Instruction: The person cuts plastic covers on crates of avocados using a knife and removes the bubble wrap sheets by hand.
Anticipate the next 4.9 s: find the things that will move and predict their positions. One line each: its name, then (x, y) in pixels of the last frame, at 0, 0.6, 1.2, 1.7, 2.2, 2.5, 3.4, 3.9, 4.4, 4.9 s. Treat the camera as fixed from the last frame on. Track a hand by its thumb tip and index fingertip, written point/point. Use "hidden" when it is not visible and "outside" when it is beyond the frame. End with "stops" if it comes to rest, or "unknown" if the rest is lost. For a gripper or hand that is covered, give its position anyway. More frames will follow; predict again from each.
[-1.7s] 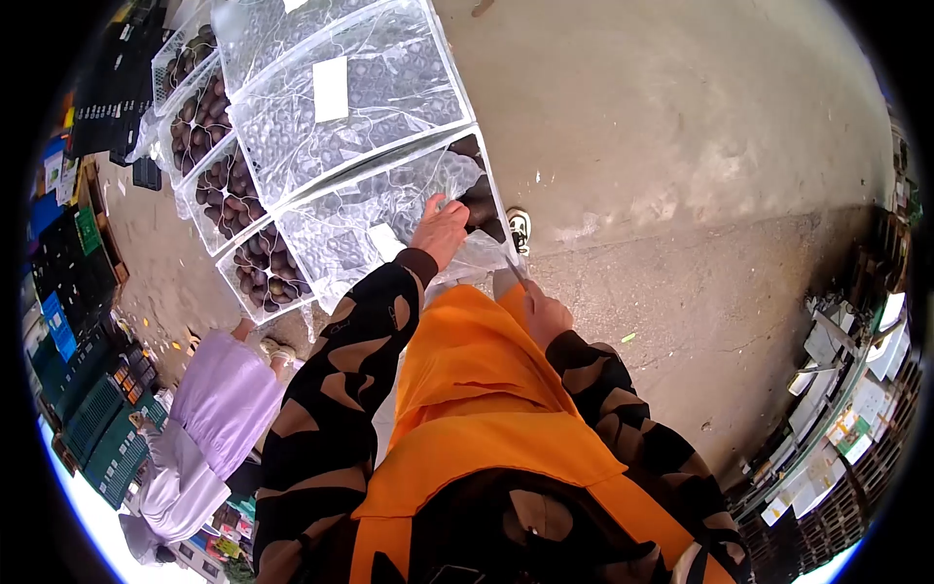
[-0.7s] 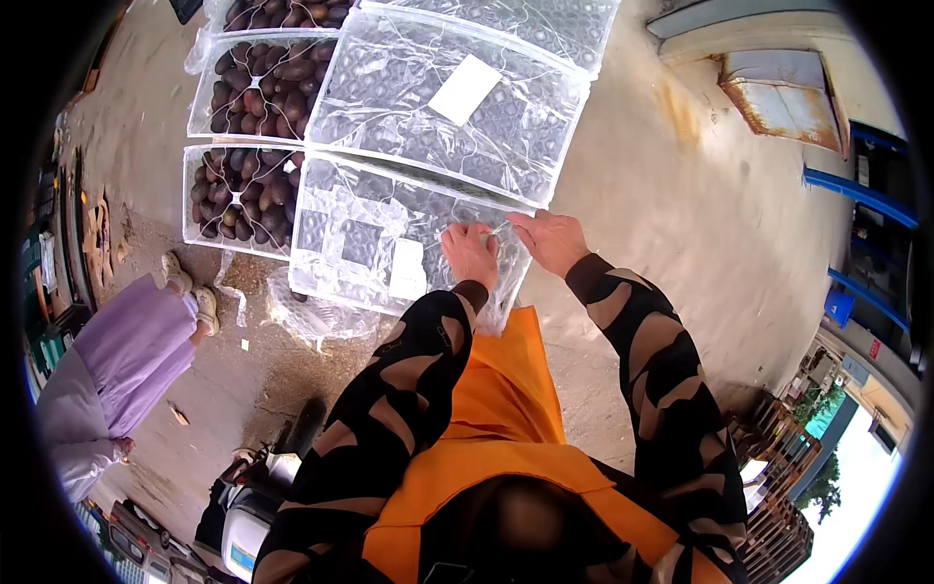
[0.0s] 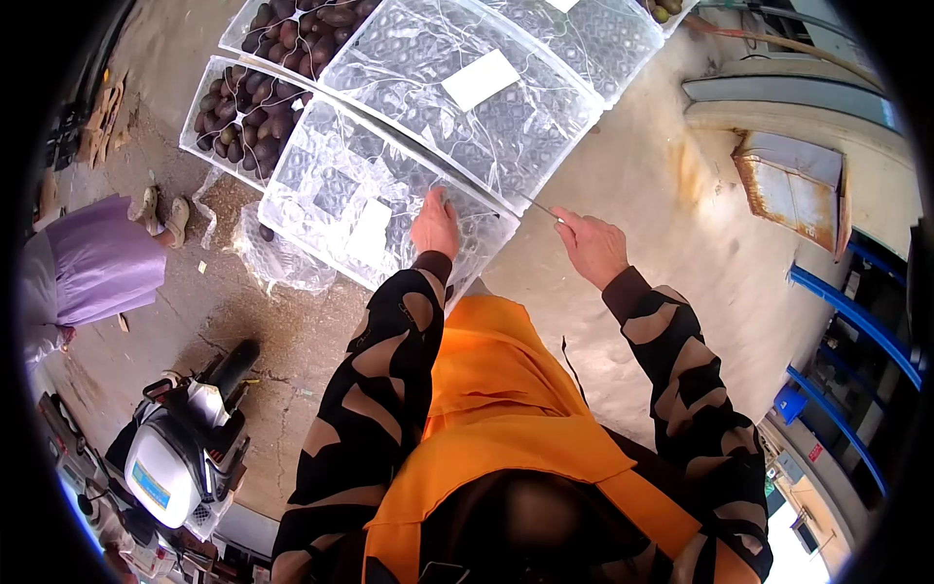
knife: (549, 212) (466, 175) (410, 163) (375, 123) (361, 133) (327, 129) (255, 112) (264, 157) (338, 187) (373, 256)
bubble wrap sheet: (379, 204) (372, 212) (355, 200) (357, 199) (339, 203) (334, 204) (310, 222) (325, 233) (342, 227) (361, 222)
clear plastic film with white label: (371, 231) hidden hidden (360, 229) (352, 232) (347, 232) (320, 235) (323, 238) (341, 242) (358, 242)
left hand: (454, 205)/(436, 186) (380, 201)/(381, 187) (388, 173)/(381, 172) (330, 135)/(322, 124) (327, 138)/(320, 140) (311, 174)/(306, 179) (294, 183)/(278, 187) (303, 203)/(303, 216) (307, 242)/(297, 238) (316, 245)/(304, 242)
right hand: (561, 231)/(556, 217) (483, 186)/(478, 167) (429, 172)/(425, 161) (390, 136)/(388, 120) (375, 142)/(375, 131) (344, 136)/(334, 125) (268, 96)/(258, 103) (274, 142)/(272, 150) (343, 210)/(347, 190) (378, 286)/(384, 268)

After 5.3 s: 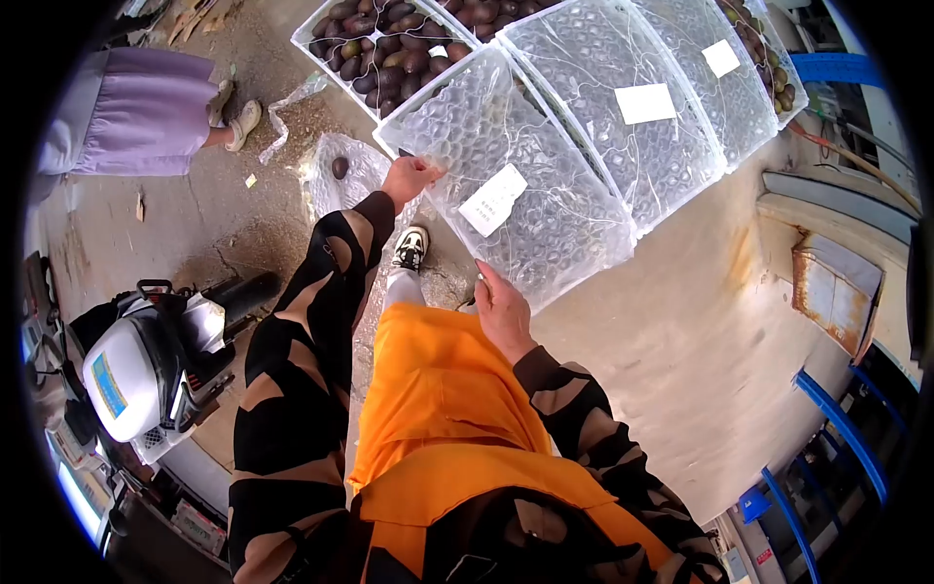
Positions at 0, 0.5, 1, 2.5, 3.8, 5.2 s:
knife: (473, 260) (467, 269) (507, 337) (471, 324) (495, 296) (366, 162)
bubble wrap sheet: (511, 175) (510, 177) (499, 180) (479, 138) (485, 163) (541, 177)
clear plastic film with white label: (493, 199) (494, 202) (494, 196) (485, 225) (498, 199) (482, 200)
left hand: (445, 169)/(429, 184) (440, 204)/(421, 192) (482, 268)/(509, 266) (515, 233)/(501, 216) (459, 218)/(443, 202) (492, 240)/(477, 229)
right hand: (481, 286)/(481, 264) (464, 291)/(457, 294) (485, 346)/(477, 349) (455, 332)/(450, 326) (476, 321)/(471, 314) (382, 151)/(385, 141)

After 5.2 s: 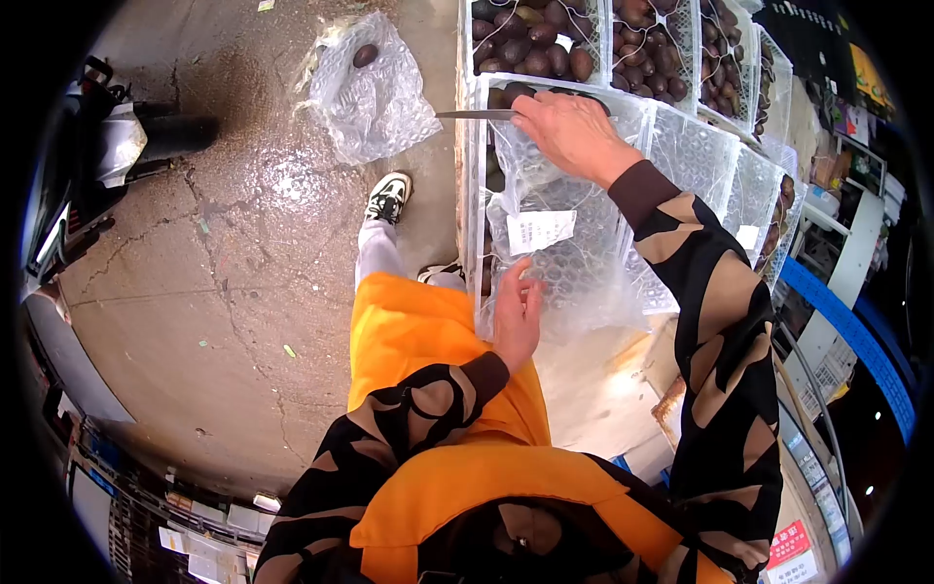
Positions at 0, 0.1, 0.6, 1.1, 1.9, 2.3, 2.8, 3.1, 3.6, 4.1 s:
knife: (489, 114) (464, 102) (479, 179) (486, 154) (469, 50) (607, 227) (662, 337) (652, 408) (633, 409) (680, 351)
bubble wrap sheet: (562, 219) (570, 223) (561, 212) (574, 222) (552, 202) (540, 178) (540, 178) (540, 178) (540, 178) (533, 202)
clear plastic film with white label: (541, 229) (540, 229) (543, 230) (557, 234) (555, 242) (548, 238) (548, 238) (548, 238) (548, 238) (560, 247)
left hand: (533, 276)/(520, 252) (500, 250)/(496, 238) (545, 250)/(547, 255) (514, 200)/(526, 214) (525, 231)/(517, 246) (368, 266)/(376, 276) (363, 335)/(353, 325) (409, 322)/(408, 319) (534, 373)/(517, 350) (572, 348)/(585, 324)
right hand: (521, 123)/(527, 114) (496, 120)/(508, 120) (510, 167)/(514, 163) (508, 140)/(502, 147) (525, 57)/(505, 48) (639, 254)/(645, 229) (639, 355)/(637, 353) (635, 414)/(632, 414) (612, 418)/(605, 419) (663, 366)/(657, 372)

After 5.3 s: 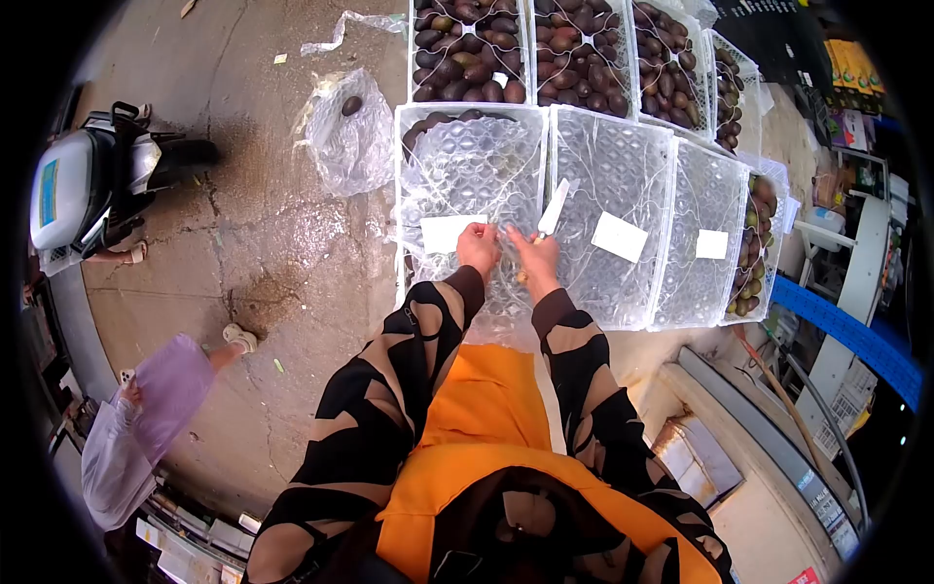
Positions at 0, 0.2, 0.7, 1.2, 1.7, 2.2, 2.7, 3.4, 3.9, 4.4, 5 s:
knife: (552, 215) (557, 201) (557, 218) (550, 198) (545, 205) (508, 198) (545, 194) (576, 346) (499, 209) (612, 46) (325, 310)
bubble wrap sheet: (474, 212) (472, 209) (479, 210) (471, 227) (470, 236) (448, 242) (469, 255) (467, 203) (456, 203) (449, 5) (362, 338)
clear plastic film with white label: (452, 234) (454, 234) (444, 233) (433, 231) (435, 231) (395, 244) (421, 303) (458, 380) (357, 315) (379, 382) (305, 342)
left hand: (492, 220)/(493, 230) (509, 222)/(511, 230) (513, 217)/(481, 228) (460, 252)/(451, 283) (427, 239)/(434, 260) (386, 257)/(386, 283) (212, 339)/(204, 348) (488, 412)/(497, 405) (403, 400)/(420, 347) (424, 453)/(456, 408) (314, 362)/(321, 314)
right hand: (506, 226)/(526, 238) (515, 224)/(537, 230) (519, 229)/(545, 236) (526, 215)/(538, 225) (524, 222)/(536, 226) (506, 217)/(519, 211) (528, 225)/(553, 221) (550, 347)/(538, 363) (489, 251)/(513, 205) (561, 81)/(582, 63) (334, 367)/(334, 326)

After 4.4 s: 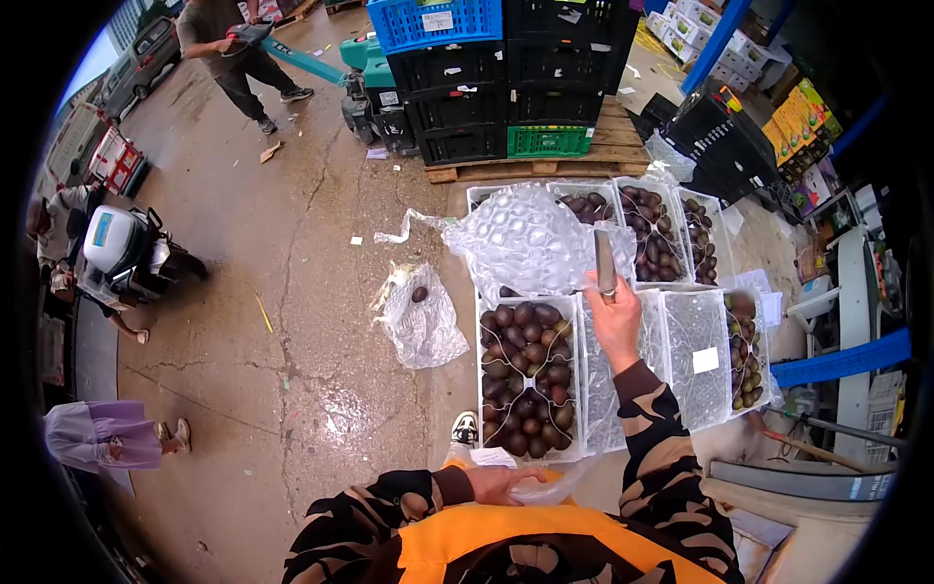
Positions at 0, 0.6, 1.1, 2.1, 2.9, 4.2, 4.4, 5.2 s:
knife: (606, 267) (476, 402) (578, 480) (700, 384) (671, 280) (674, 329) (673, 327) (685, 372)
bubble wrap sheet: (528, 241) (466, 448) (429, 334) (473, 289) (473, 289) (473, 289) (473, 289) hidden
clear plastic film with white label: (493, 460) (421, 453) (413, 360) hidden hidden hidden hidden hidden
left hand: (524, 508)/(544, 475) (437, 456)/(447, 423) (417, 358)/(374, 354) (648, 307)/(629, 305) (652, 319)/(641, 314) (649, 334)/(645, 324) (655, 329)/(657, 321) (664, 343)/(666, 341)
right hand: (589, 285)/(596, 276) (477, 437)/(476, 415) (557, 486)/(557, 494) (699, 392)/(697, 389) (682, 290)/(674, 283) (679, 343)/(679, 334) (677, 341)/(677, 333) (687, 381)/(688, 373)

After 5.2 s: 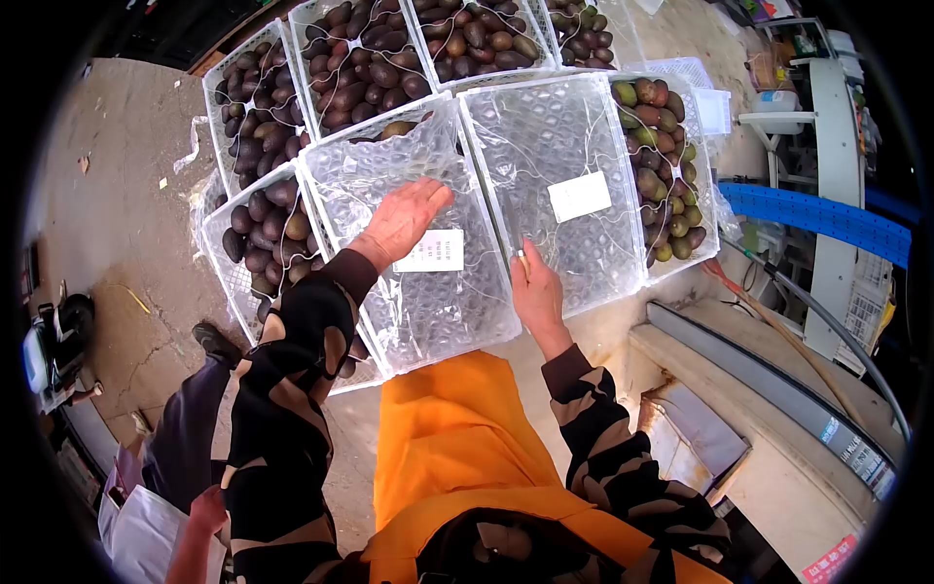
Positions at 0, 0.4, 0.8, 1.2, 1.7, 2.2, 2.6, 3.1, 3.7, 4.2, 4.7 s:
knife: (514, 241) (495, 217) (512, 211) (521, 272) (521, 281) (507, 263) (533, 322) (516, 368) (475, 393) (447, 394) (480, 404)
bubble wrap sheet with white label: (416, 241) (420, 244) (420, 245) (415, 238) (418, 244) (424, 241) (427, 235) (425, 241) (408, 248) (415, 245) (398, 263)
left hand: (437, 205)/(440, 199) (449, 190)/(440, 188) (434, 200)/(432, 196) (476, 238)/(474, 218) (467, 255)/(459, 248) (463, 266)/(460, 260) (489, 303)/(501, 285) (475, 339)/(496, 326) (423, 337)/(437, 334) (408, 341)/(418, 330) (390, 363)/(401, 355)
right hand: (516, 261)/(525, 240) (502, 240)/(506, 219) (524, 229)/(528, 210) (525, 294)/(531, 273) (527, 307)/(530, 286) (519, 290)/(519, 272) (538, 357)/(546, 337) (511, 394)/(517, 380) (456, 419)/(450, 423) (446, 416)/(441, 420) (474, 426)/(467, 424)

